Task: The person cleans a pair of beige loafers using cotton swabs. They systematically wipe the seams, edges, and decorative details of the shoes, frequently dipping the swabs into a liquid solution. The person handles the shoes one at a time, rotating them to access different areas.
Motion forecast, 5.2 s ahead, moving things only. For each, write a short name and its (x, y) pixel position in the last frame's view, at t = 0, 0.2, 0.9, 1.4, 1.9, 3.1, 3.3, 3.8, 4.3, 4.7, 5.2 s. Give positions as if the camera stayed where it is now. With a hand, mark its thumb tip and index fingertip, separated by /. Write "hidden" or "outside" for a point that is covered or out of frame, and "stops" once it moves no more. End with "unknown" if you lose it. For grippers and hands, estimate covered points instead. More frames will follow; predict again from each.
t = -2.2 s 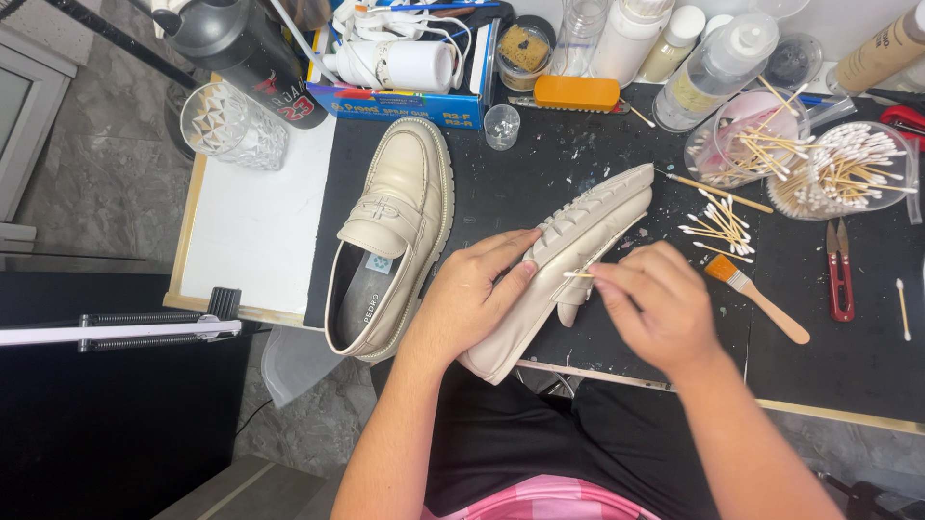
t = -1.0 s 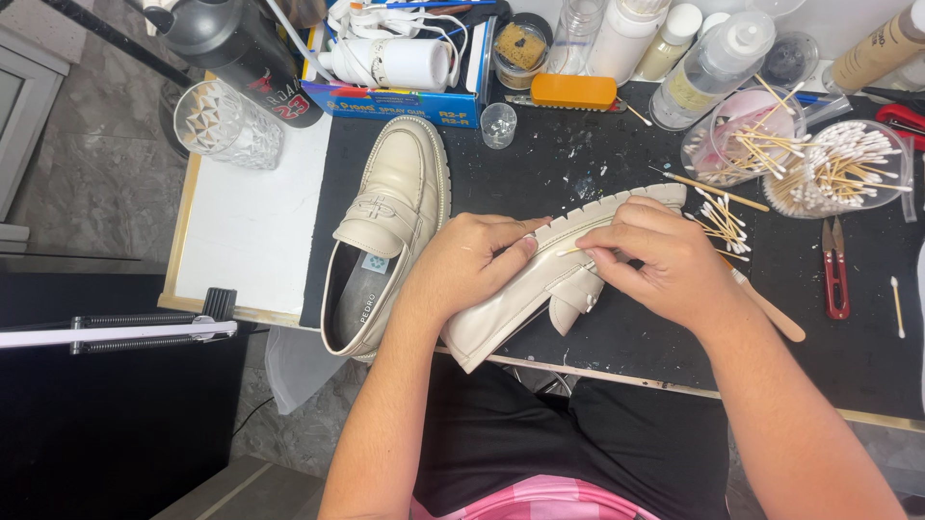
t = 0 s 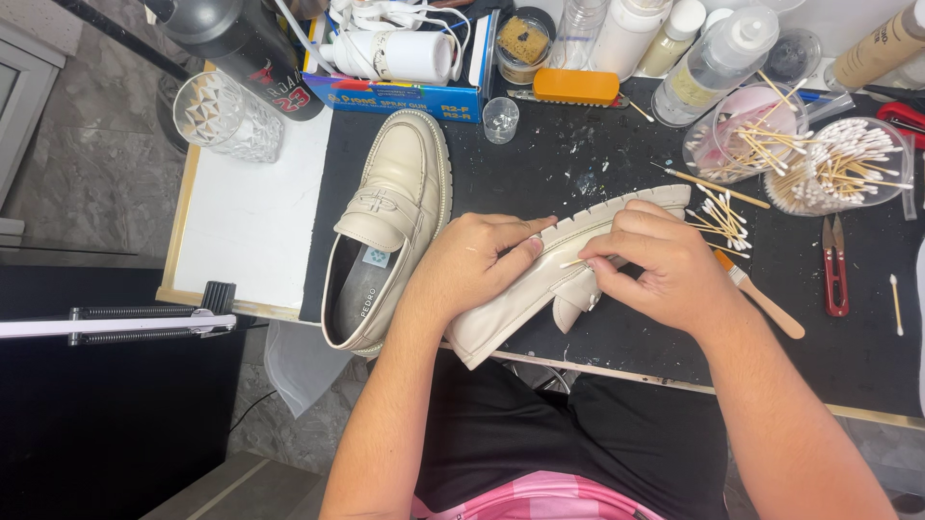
beige leather loafer: (556, 273) (558, 273) (561, 269) (569, 269) (565, 269) (565, 255) (586, 245) (568, 255) (584, 268) (578, 293) (579, 298)
wooden cotton swab: (582, 261) (581, 252) (585, 255) (654, 259) (622, 275) (676, 278) (674, 278) (670, 283) hidden hidden hidden
left hand: (537, 245)/(552, 229) (536, 244)/(548, 230) (539, 242)/(553, 223) (538, 242)/(554, 221) (538, 243)/(551, 223) (503, 222)/(512, 236) (509, 238)/(533, 245) (509, 293)/(536, 298) (562, 326)/(562, 322) (573, 377)/(551, 324) (527, 356)/(530, 258)
right hand: (595, 263)/(589, 252) (593, 263)/(588, 251) (598, 264)/(593, 252) (657, 262)/(658, 251) (617, 276)/(617, 265) (681, 287)/(681, 281) (677, 291)/(678, 283) (674, 295)/(682, 275) (696, 319)/(686, 274) (684, 297)/(674, 254) (710, 281)/(710, 259)

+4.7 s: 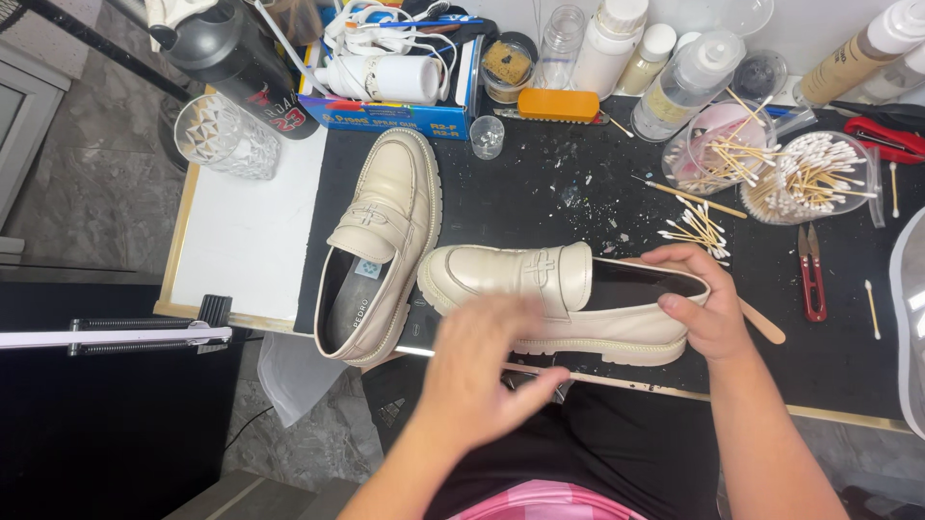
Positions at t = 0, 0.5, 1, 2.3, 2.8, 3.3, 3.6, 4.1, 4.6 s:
beige leather loafer: (564, 299) (563, 302) (551, 317) (566, 277) (565, 281) (565, 272) stops
wooden cotton swab: hidden hidden (733, 271) (745, 234) (754, 54) (767, 46) (791, 7) (753, 13) (752, 27)
left hand: (557, 377)/(533, 326) (515, 361)/(514, 265) (504, 372)/(514, 273) (511, 347)/(554, 222) (543, 322)/(559, 222) (555, 308)/(565, 211) (568, 305)/(568, 211) stops
right hand: (664, 299)/(654, 259) (689, 284)/(688, 263) (716, 258)/(721, 254) (750, 248)/(754, 230) (773, 71)/(779, 70) (786, 52)/(787, 59) (740, 51)/(766, 41) (718, 59)/(739, 32) (715, 61)/(734, 34)

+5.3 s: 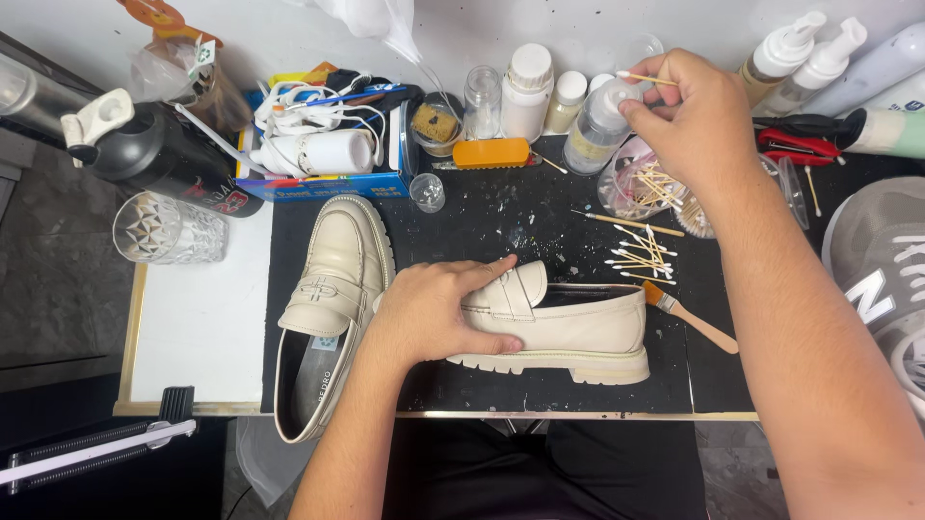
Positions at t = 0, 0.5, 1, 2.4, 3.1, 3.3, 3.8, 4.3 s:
beige leather loafer: (517, 319) (518, 320) (517, 321) (505, 336) stops
wooden cotton swab: (649, 79) (650, 72) (652, 96) (540, 299) (538, 303) (546, 315) (545, 305) (549, 308)
left hand: (516, 354)/(509, 261) (516, 354)/(509, 261) (516, 356)/(509, 261) (512, 375)/(492, 271) stops
right hand: (623, 105)/(635, 80) (624, 106)/(639, 78) (674, 92)/(686, 112) (550, 306)/(543, 303) (546, 308)/(543, 307) (544, 320)/(546, 322) (547, 309)/(553, 314) (549, 311)/(560, 317)

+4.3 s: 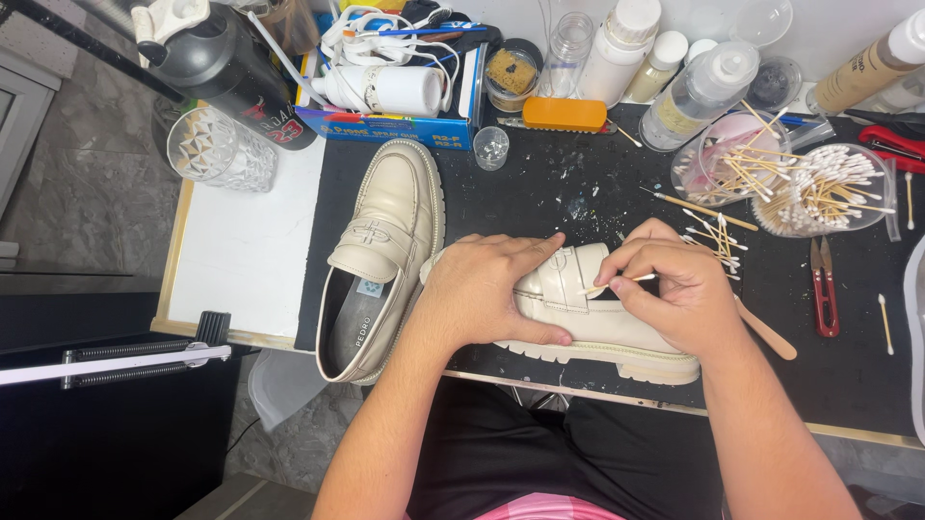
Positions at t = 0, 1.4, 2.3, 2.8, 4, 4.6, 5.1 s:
wooden cotton swab: (616, 283) (606, 289) (595, 291) (578, 266) (573, 265) (576, 269) (586, 270)
right hand: (614, 286)/(627, 294) (595, 294)/(597, 290) (588, 301)/(579, 288) (576, 276)/(587, 275) (574, 273)/(577, 268) (576, 275)/(590, 276) (583, 277)/(602, 281)

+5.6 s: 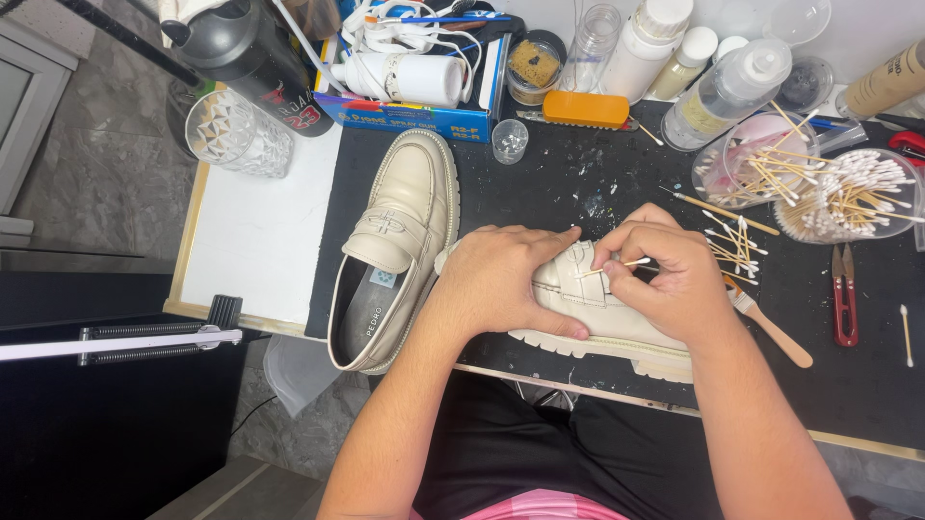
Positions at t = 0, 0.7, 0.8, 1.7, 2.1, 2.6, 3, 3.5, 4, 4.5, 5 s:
wooden cotton swab: (613, 267) (611, 267) (614, 274) (607, 260) (611, 268) (607, 272) (654, 246) (656, 246) (654, 255) (666, 247) (668, 243)
left hand: (580, 346)/(568, 233) (579, 346)/(570, 233) (582, 347)/(571, 232) (580, 345)/(571, 233) (579, 349)/(570, 235) (578, 351)/(569, 234) (585, 284)/(575, 243) (577, 262)/(573, 247) (563, 286)/(570, 247) (599, 280)/(592, 241) (595, 269)/(596, 243)
right hand: (609, 273)/(630, 278) (610, 272)/(632, 276) (610, 276)/(640, 277) (605, 265)/(619, 270) (605, 275)/(622, 282) (603, 280)/(620, 284) (653, 240)/(663, 254) (656, 239)/(667, 253) (653, 248)/(662, 262) (672, 239)/(678, 251) (672, 234)/(680, 248)

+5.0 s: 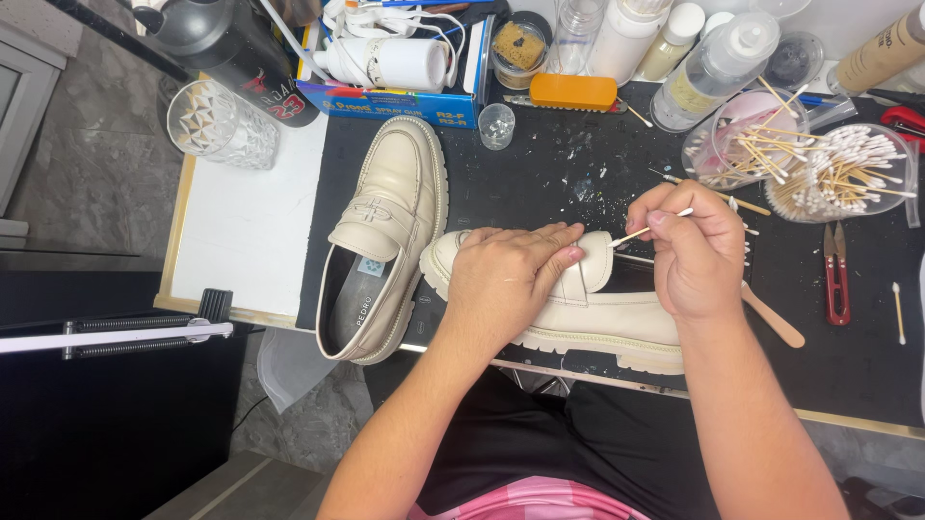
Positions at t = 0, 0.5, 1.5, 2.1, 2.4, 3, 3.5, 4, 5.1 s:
beige leather loafer: (561, 296) (552, 318) (549, 297) (574, 276) (584, 256) (573, 231) (577, 231) (580, 273) (579, 274)
wooden cotton swab: (652, 227) (629, 271) (656, 321) (680, 272) (743, 155) (789, 51) (784, 139) (812, 161) (625, 276)
left hand: (578, 255)/(580, 230) (549, 371)/(581, 285) (568, 247)/(534, 280) (581, 329)/(568, 256) (599, 303)/(570, 270) (579, 284)/(544, 275) (581, 199)/(550, 178) (589, 312)/(566, 309) (587, 295)/(558, 300)
right hand: (656, 218)/(664, 232) (643, 262)/(644, 275) (674, 330)/(652, 333) (695, 277)/(677, 280) (761, 175)/(744, 180) (799, 65)/(793, 50) (773, 126)/(776, 142) (792, 154)/(803, 165) (621, 284)/(616, 271)

